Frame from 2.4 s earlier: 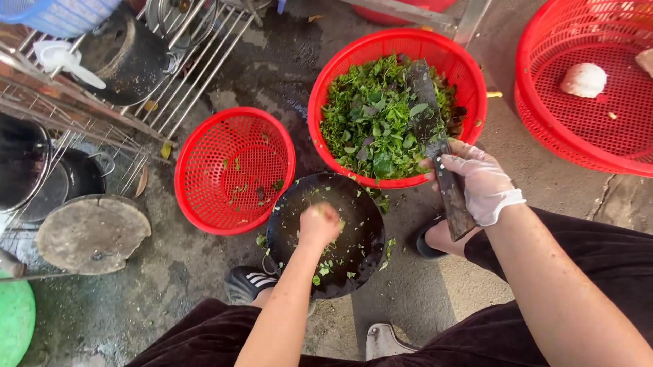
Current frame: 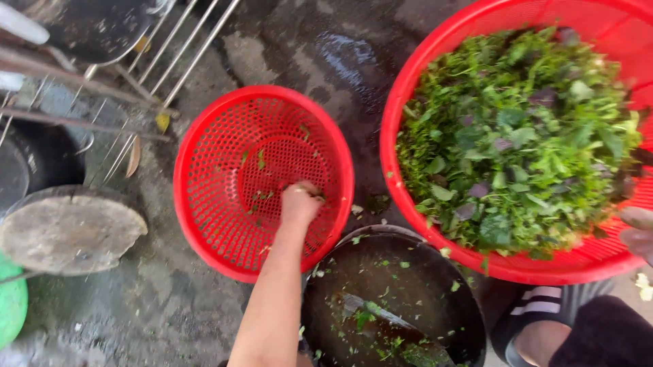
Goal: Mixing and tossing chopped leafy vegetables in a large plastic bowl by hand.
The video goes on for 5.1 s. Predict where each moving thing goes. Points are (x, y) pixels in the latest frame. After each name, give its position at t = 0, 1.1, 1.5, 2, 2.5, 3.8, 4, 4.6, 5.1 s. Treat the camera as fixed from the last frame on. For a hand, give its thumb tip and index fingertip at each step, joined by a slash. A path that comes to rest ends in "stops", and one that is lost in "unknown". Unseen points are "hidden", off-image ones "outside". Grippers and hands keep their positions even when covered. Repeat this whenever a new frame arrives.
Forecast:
pile of chopped leafy greens: (515, 143) (509, 145) (524, 141) (526, 139) (504, 145) (505, 150) (513, 153) (502, 160) (537, 150)
left hand: (317, 199)/(316, 194) (508, 282)/(503, 261) (451, 194)/(446, 187) (473, 164)/(443, 150) (559, 131)/(469, 130) (472, 182)/(469, 156) (479, 151)/(461, 119) (529, 103)/(449, 118) (541, 91)/(493, 84)
right hand: (637, 228)/(619, 218) (591, 179)/(598, 116) (555, 212)/(549, 212) (567, 184)/(579, 168) (572, 166)/(624, 127) (607, 185)/(604, 188) (642, 126)/(640, 120) (547, 136)/(575, 110) outside/(630, 66)

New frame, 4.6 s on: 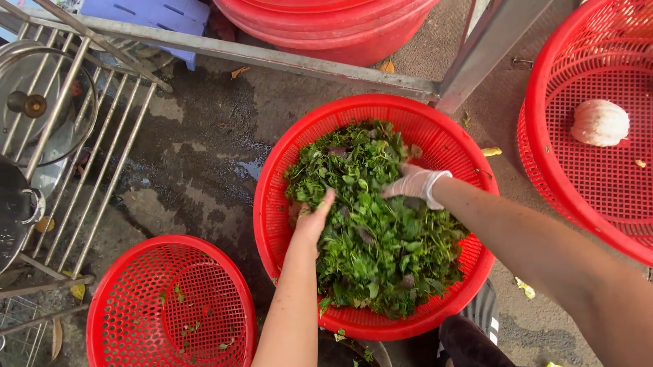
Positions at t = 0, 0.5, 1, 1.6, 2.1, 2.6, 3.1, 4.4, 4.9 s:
pile of chopped leafy greens: (372, 216) (373, 212) (380, 213) (378, 211) (373, 214) (376, 205) (368, 206) stops
left hand: (335, 192)/(305, 208) (324, 192)/(308, 185) (341, 160)/(309, 163) (345, 201)/(330, 177) (341, 215)/(313, 216) (337, 211)/(301, 193) (364, 226)/(327, 232) (356, 254)/(320, 227) (355, 238)/(313, 251)
right hand: (378, 197)/(400, 165) (390, 206)/(375, 155) (357, 172)/(373, 140) (398, 202)/(379, 150) (395, 204)/(400, 187) (397, 186)/(410, 148) (386, 228)/(408, 197) (408, 243)/(399, 187) (403, 214)/(438, 216)

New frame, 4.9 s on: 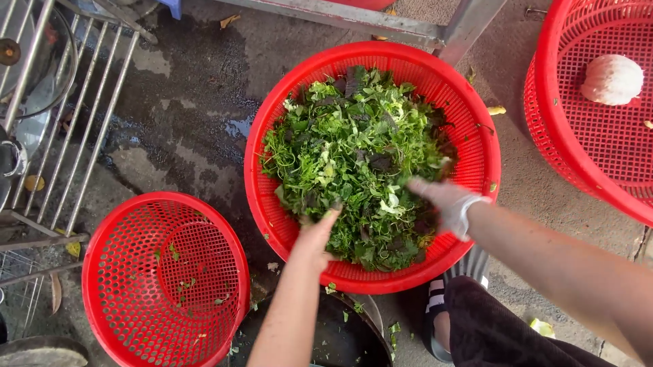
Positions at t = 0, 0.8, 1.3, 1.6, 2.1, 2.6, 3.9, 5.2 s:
left hand: (347, 202)/(305, 216) (341, 219)/(301, 184) (331, 208)/(309, 177) (341, 202)/(328, 186) (333, 154)/(294, 136) (339, 170)/(329, 154) (324, 169)/(315, 152) (309, 111)/(291, 132)
right hand: (398, 178)/(435, 182) (394, 176)/(395, 127) (416, 188)/(399, 168) (377, 132)/(382, 93) (379, 143)/(370, 119) (357, 137)/(354, 112) (378, 132)/(368, 114) (344, 120)/(354, 88)

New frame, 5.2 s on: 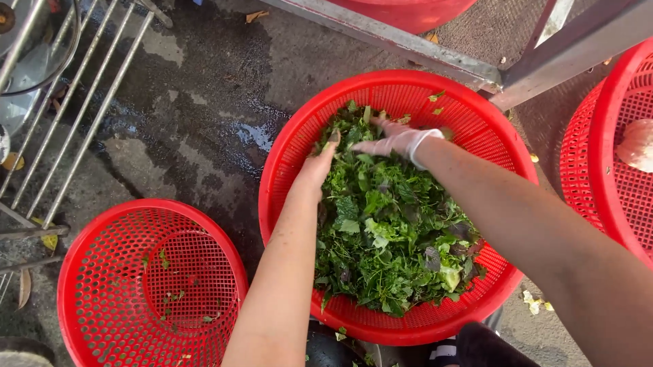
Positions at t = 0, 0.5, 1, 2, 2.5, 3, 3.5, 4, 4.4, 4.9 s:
left hand: (344, 136)/(315, 150) (380, 182)/(361, 152) (334, 199)/(299, 188) (372, 229)/(329, 232) (368, 245)/(324, 219) (391, 266)/(347, 258) (370, 248)/(328, 216) (348, 226)/(308, 231) (347, 243)/(302, 249) (383, 239)/(341, 246)
right hand: (381, 151)/(392, 115) (417, 175)/(394, 135) (431, 168)/(443, 144) (438, 213)/(466, 208) (423, 212)/(442, 216) (416, 254)/(431, 242) (447, 226)/(447, 180) (426, 277)/(390, 266) (445, 235)/(413, 201) (413, 238)/(421, 200)

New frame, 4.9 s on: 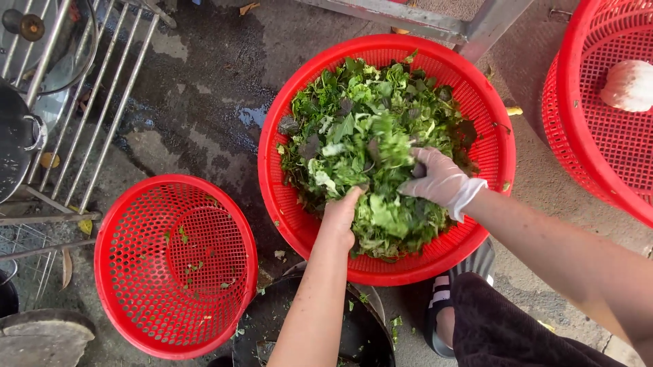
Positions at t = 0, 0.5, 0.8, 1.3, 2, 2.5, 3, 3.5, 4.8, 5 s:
pile of chopped leafy greens: (375, 155) (375, 153) (379, 158) (381, 163) (387, 166) (385, 159) (390, 174) (389, 164) (386, 164) (387, 171)
left hand: (369, 187)/(337, 204) (329, 175)/(318, 175) (379, 183)/(362, 168) (329, 145)/(300, 145) (359, 160)/(336, 138) (333, 150)/(331, 123) (359, 112)/(340, 113) (333, 155)/(334, 141) (319, 148)/(293, 144) (328, 157)/(302, 178)
right hand: (400, 188)/(406, 153) (420, 118)/(425, 89) (414, 200)/(397, 179) (407, 76)/(409, 85) (420, 165)/(421, 138) (371, 90)/(378, 71) (358, 132)/(372, 103) (399, 172)/(391, 138) (420, 123)/(422, 86) (414, 123)/(420, 116)

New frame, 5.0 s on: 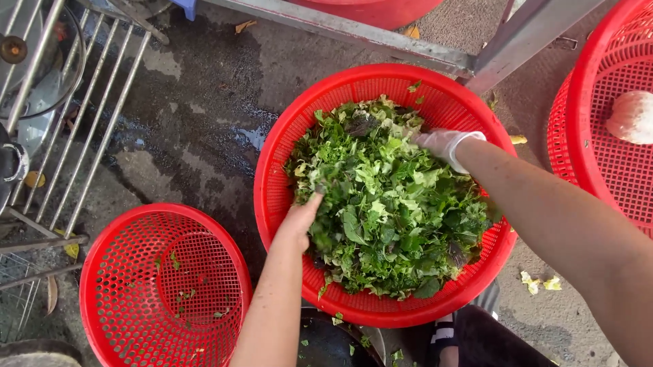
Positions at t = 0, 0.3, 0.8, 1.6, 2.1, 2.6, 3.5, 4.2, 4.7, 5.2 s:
pile of chopped leafy greens: (388, 199) (385, 198) (390, 201) (379, 194) (378, 198) (372, 194) (372, 188) stops
left hand: (327, 187)/(299, 203) (350, 196)/(316, 198) (339, 220)/(320, 171) (366, 220)/(324, 208) (340, 215)/(298, 219) (364, 232)/(332, 230) (368, 233)/(341, 244) (367, 239)/(327, 197) (361, 273)/(341, 271) (386, 255)/(368, 249)
right hand: (416, 150)/(422, 141) (387, 183)/(394, 158) (427, 204)/(396, 149) (408, 209)/(407, 175) (432, 196)/(456, 156) (412, 208)/(420, 196) (414, 224)/(425, 222) (425, 215)/(422, 169) (423, 250)/(442, 244) (419, 247)/(395, 234)

